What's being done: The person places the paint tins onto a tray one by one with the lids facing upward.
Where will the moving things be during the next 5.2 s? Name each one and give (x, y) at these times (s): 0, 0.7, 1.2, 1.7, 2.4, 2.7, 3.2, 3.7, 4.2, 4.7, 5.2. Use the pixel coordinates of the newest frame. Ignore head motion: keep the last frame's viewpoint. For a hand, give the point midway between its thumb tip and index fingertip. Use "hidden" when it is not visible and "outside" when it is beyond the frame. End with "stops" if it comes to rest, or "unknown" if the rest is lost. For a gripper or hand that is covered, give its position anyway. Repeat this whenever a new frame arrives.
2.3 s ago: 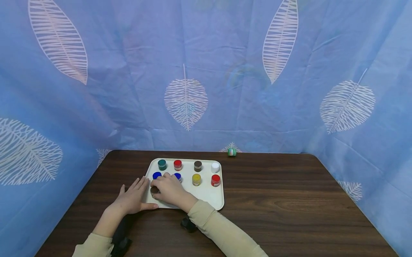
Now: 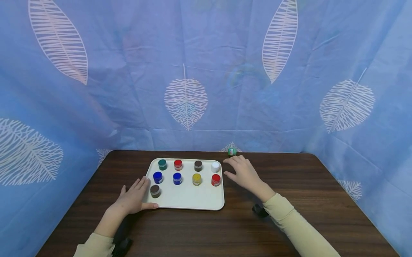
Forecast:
bright green paint tin: (232, 151) (231, 152) (232, 152) (232, 152) (233, 154) (234, 156) (233, 160) (226, 165) (209, 175) (191, 184) (179, 191)
right hand: (229, 168) (233, 153) (236, 152) (238, 154) (239, 156) (240, 157) (238, 160) (231, 165) (215, 175) (196, 184) (183, 190)

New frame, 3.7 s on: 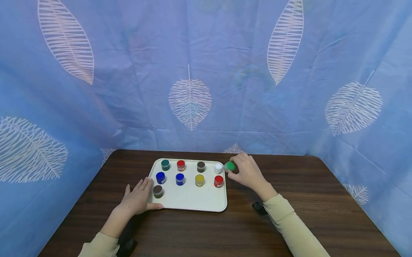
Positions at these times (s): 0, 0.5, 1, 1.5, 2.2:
bright green paint tin: (229, 166) (213, 177) (194, 185) (182, 191) (179, 192)
right hand: (234, 167) (219, 176) (199, 185) (186, 190) (182, 191)

